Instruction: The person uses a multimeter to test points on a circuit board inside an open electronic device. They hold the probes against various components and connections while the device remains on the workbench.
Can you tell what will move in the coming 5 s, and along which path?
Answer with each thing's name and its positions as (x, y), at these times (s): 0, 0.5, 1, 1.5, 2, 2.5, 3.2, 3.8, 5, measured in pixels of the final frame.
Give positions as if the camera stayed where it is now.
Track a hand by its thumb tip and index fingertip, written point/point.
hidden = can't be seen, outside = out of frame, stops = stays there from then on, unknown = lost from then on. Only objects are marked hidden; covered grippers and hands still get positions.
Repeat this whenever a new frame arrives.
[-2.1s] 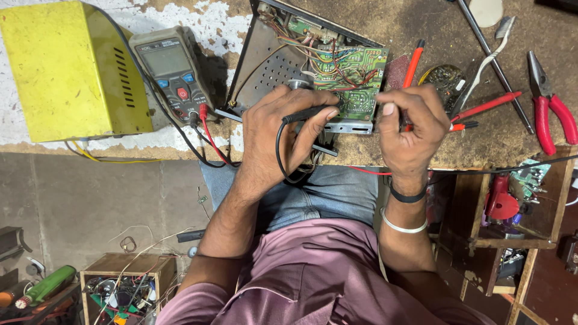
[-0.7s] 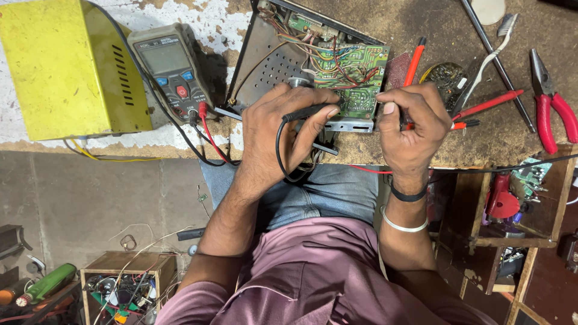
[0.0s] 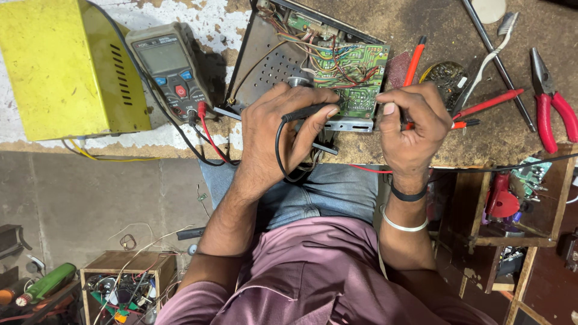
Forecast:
right hand: (385, 99)/(384, 96) (383, 101)/(381, 98) (382, 100)/(383, 97) (384, 99)/(384, 96) (386, 101)/(384, 98) (386, 99)/(386, 94) (385, 99)/(385, 96) (397, 94)/(400, 87) (399, 98)/(396, 95)

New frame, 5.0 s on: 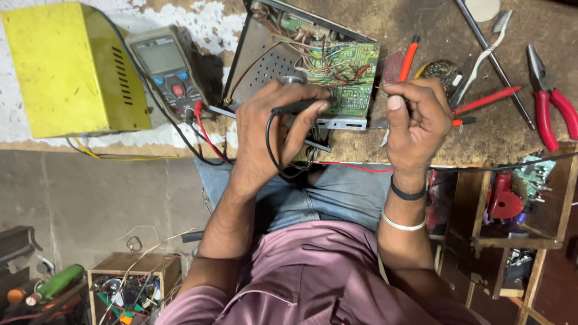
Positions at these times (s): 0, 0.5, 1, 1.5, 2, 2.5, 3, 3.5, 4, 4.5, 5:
black multimeter probe: (294, 107) (297, 107) (297, 105) (289, 113) (291, 119) (295, 102) (302, 108) (307, 105) (304, 109) stops
small three-legged transistor: (387, 89) (389, 87) (383, 90) (381, 111) (383, 117) (383, 89) (389, 96) (383, 101) (379, 104) (392, 99) (393, 98)
left hand: (327, 104)/(322, 93) (328, 106)/(327, 94) (327, 106)/(325, 95) (320, 114)/(317, 100) (323, 118)/(320, 105) (326, 101)/(321, 89) (329, 105)/(329, 94) (332, 104)/(334, 94) stops
right hand: (392, 94)/(390, 90) (394, 91)/(392, 86) (389, 94)/(388, 88) (378, 114)/(383, 103) (370, 116)/(387, 108) (379, 93)/(389, 86) (381, 99)/(391, 87) (373, 101)/(384, 89) (368, 102)/(380, 93) (383, 97)/(395, 88) (387, 97)/(396, 88)

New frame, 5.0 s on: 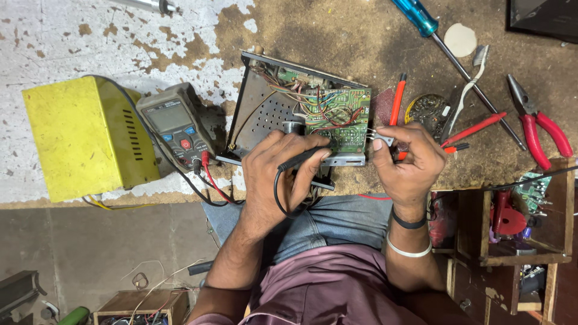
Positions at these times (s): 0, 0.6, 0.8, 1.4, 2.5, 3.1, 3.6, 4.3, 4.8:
right hand: (376, 137)/(384, 129) (372, 132)/(381, 128) (373, 134)/(381, 125) (366, 137)/(374, 129) (361, 139)/(369, 131) (366, 139)/(372, 130) (371, 133)/(374, 126) stops

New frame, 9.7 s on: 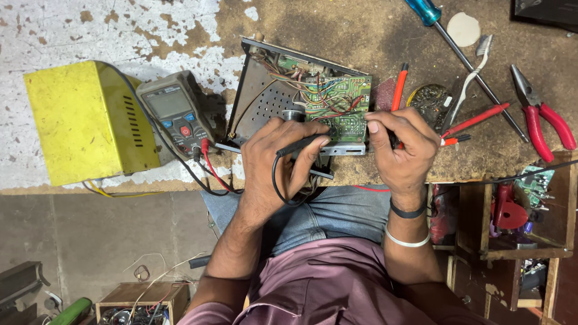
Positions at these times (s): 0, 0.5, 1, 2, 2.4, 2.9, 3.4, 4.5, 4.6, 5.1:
small three-legged transistor: (372, 121) (371, 121) (369, 122) (367, 123) (360, 127) (356, 128) (357, 130) (359, 127) stops
right hand: (369, 120)/(371, 113) (368, 120)/(370, 113) (365, 122)/(368, 113) (362, 123)/(366, 113) (353, 129)/(359, 116) (349, 132)/(354, 117) (350, 132)/(355, 119) (351, 130)/(358, 117) stops

